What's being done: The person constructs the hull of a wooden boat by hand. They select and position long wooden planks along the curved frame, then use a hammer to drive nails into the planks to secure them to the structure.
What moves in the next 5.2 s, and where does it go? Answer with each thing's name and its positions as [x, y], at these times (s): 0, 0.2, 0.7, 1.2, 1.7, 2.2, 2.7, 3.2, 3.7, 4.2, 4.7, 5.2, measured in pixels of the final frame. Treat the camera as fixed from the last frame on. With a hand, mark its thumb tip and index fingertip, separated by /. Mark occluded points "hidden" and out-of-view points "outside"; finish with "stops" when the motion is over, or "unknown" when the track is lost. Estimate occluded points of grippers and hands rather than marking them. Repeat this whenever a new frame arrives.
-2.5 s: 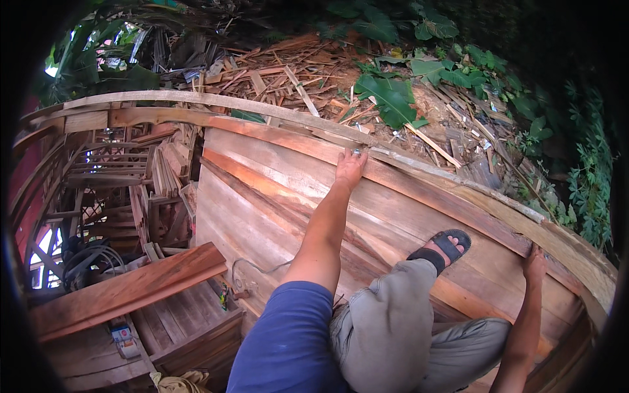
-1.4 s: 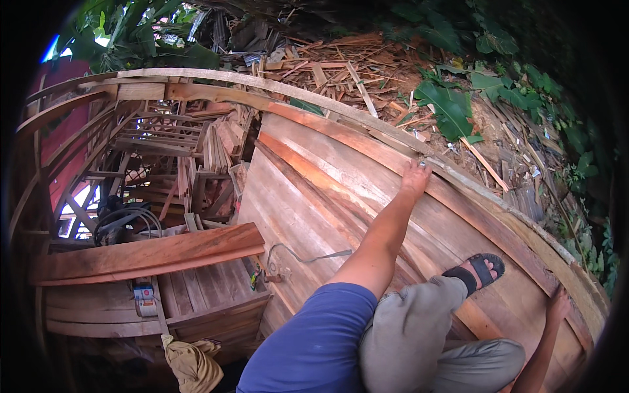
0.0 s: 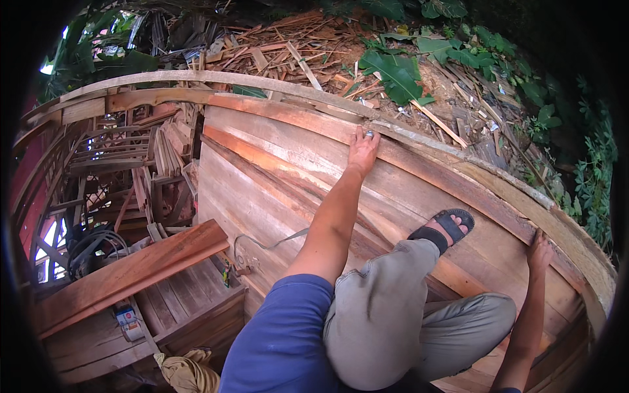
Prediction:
long reddish wooden plank: [413, 163] [418, 166] [423, 170] [416, 166] [414, 184] [410, 203] [414, 202] [395, 162] [415, 174] [383, 193] [265, 178] [265, 178]
left hand: [370, 146]/[374, 132] [367, 147]/[369, 128] [371, 179]/[375, 148] [377, 184]/[377, 148] [378, 192]/[376, 154] [373, 196]/[373, 158] [371, 195]/[373, 157] [378, 189]/[381, 154] [394, 200]/[396, 171] [317, 328]/[317, 328] [333, 336]/[334, 335] [194, 346]/[192, 344]
right hand: [535, 246]/[540, 228] [532, 251]/[542, 233] [515, 268]/[534, 244] [507, 268]/[528, 248] [509, 248]/[531, 247] [505, 249]/[530, 252] [504, 249]/[530, 251] [511, 248]/[526, 245] [516, 242]/[534, 230] [522, 232]/[532, 222] [501, 226]/[505, 216] [422, 185]/[423, 176]

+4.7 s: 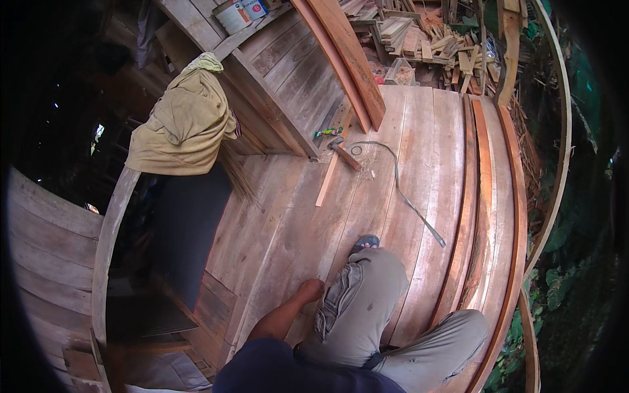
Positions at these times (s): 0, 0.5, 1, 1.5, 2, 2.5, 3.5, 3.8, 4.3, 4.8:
hatchet with wooden handle: [343, 153] [343, 153] [343, 153] [344, 147] [456, 219] [470, 360] [456, 375] [460, 386] [451, 392] outside
long metal nail: hidden hidden hidden hidden hidden hidden [502, 270] [495, 326] [490, 323] hidden
left hand: [323, 289]/[323, 288] [265, 120]/[265, 115] [210, 38]/[207, 41] unknown
right hand: [456, 385]/[460, 384] [486, 323]/[490, 321] [385, 195]/[390, 185] [348, 149]/[352, 162] [453, 244]/[456, 242] [457, 374]/[461, 376] [446, 386]/[450, 391] outside outside outside

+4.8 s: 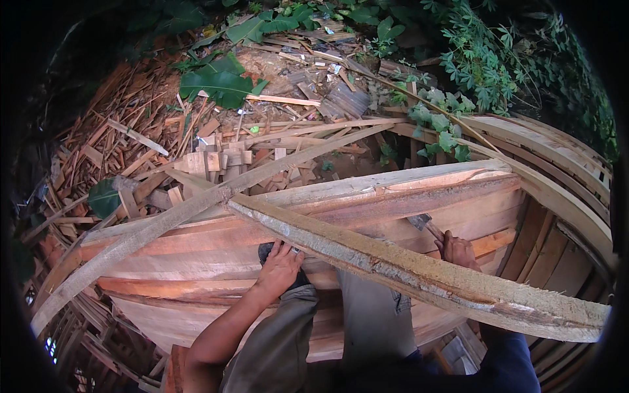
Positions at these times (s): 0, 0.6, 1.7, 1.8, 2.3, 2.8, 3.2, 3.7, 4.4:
hatchet with wooden handle: [432, 229] [439, 236] [424, 239] [425, 239] [428, 238] [426, 239] [426, 242] [423, 247] [423, 252]
long metal nail: hidden hidden [279, 224] [279, 231] [253, 220] [209, 210] [263, 166] [259, 168] [254, 172]
left hand: [297, 265]/[299, 253] [303, 264]/[306, 248] [268, 240]/[265, 228] [269, 239]/[266, 230] [251, 234]/[245, 233] [215, 221]/[218, 221] [262, 171]/[263, 175] [282, 192]/[281, 191] [258, 173]/[259, 171]
right hand: [438, 242]/[449, 243] [444, 245]/[453, 244] [417, 246]/[422, 245] [419, 246]/[424, 246] [426, 243]/[430, 242] [424, 247]/[429, 247] [423, 254]/[429, 253] [422, 265]/[430, 265] [418, 255]/[426, 254]

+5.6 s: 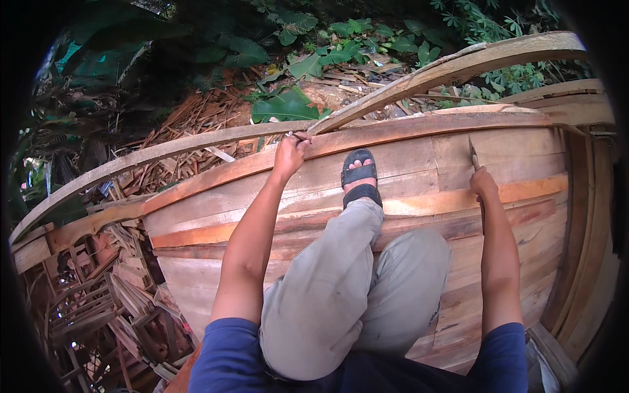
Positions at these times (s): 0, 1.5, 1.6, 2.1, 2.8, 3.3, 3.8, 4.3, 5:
hatchet with wooden handle: [476, 162] [482, 181] [474, 173] [411, 191] [391, 203] [389, 206] [370, 196] [326, 172] [323, 174]
long metal nail: [300, 139] [298, 154] [295, 144] [292, 130] [311, 129] [324, 130] [324, 139] [320, 144] [317, 148]
left hand: [307, 142]/[309, 142] [304, 173]/[315, 164] [301, 165]/[310, 159] [298, 137]/[301, 138] [318, 144]/[322, 144] [325, 145]/[328, 147] [328, 141]/[331, 144] [326, 145]/[330, 147] [325, 145]/[328, 146]
right hand: [478, 177]/[480, 178] [478, 185]/[485, 190] [470, 176]/[477, 182] [402, 198]/[407, 203] [384, 213]/[392, 218] [381, 214]/[387, 222] [356, 203]/[364, 209] [304, 188]/[321, 188] [302, 188]/[319, 187]

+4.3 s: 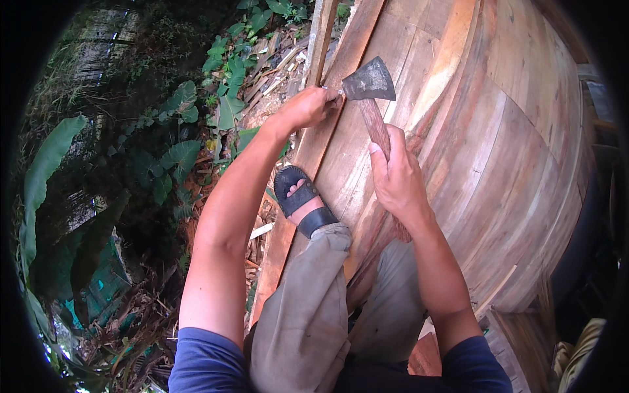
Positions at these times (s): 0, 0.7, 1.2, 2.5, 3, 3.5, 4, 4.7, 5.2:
hatchet with wooden handle: [371, 110] [368, 117] [366, 121] [402, 113] [396, 120] [396, 131] [356, 118] [406, 73] [458, 64]
long metal nail: [334, 95] [336, 101] [335, 101] [328, 106] [329, 102] [326, 107] stops
left hand: [330, 106]/[334, 105] [328, 107]/[331, 105] [325, 106]/[329, 106] [321, 109]/[331, 106] [323, 107]/[331, 106] [321, 154]/[296, 132] [323, 165]/[300, 155] [321, 166]/[296, 150] [319, 166]/[295, 149]
right hand: [375, 146]/[385, 128] [369, 151]/[379, 133] [363, 149]/[377, 128] [367, 148]/[387, 125] [362, 145]/[383, 124] [389, 173]/[402, 150] [363, 155]/[374, 141] [395, 133]/[405, 114] [410, 132]/[424, 110]

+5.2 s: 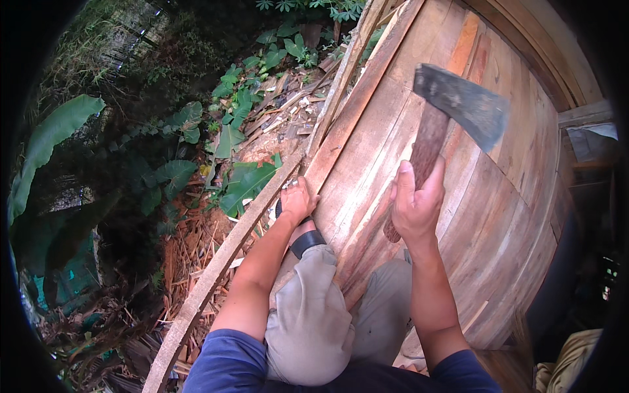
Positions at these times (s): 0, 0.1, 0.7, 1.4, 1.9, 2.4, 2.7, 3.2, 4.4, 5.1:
hatchet with wooden handle: [435, 126] [480, 158] [461, 173] [352, 167] [342, 169] [416, 192] [403, 206] [394, 192] [390, 193] [390, 185]
long reddish wooden plank: [323, 163] [323, 163] [323, 163] [323, 163] [323, 163] [332, 159] [330, 162] [329, 165] [309, 172] [314, 173]
left hand: [319, 198]/[301, 180] [319, 197]/[301, 179] [318, 202]/[304, 178] [317, 200]/[305, 177] [317, 206]/[304, 182] [322, 193]/[307, 170] [321, 193]/[307, 169] [327, 196]/[313, 177] [326, 181]/[314, 165] [333, 177]/[324, 163]
right hand: [398, 169]/[409, 156] [404, 171]/[419, 158] [397, 181]/[407, 170] [356, 196]/[365, 187] [344, 200]/[353, 191] [400, 219]/[407, 214] [392, 235]/[398, 229] [385, 221]/[391, 216] [382, 217]/[386, 212] [388, 210]/[391, 206]

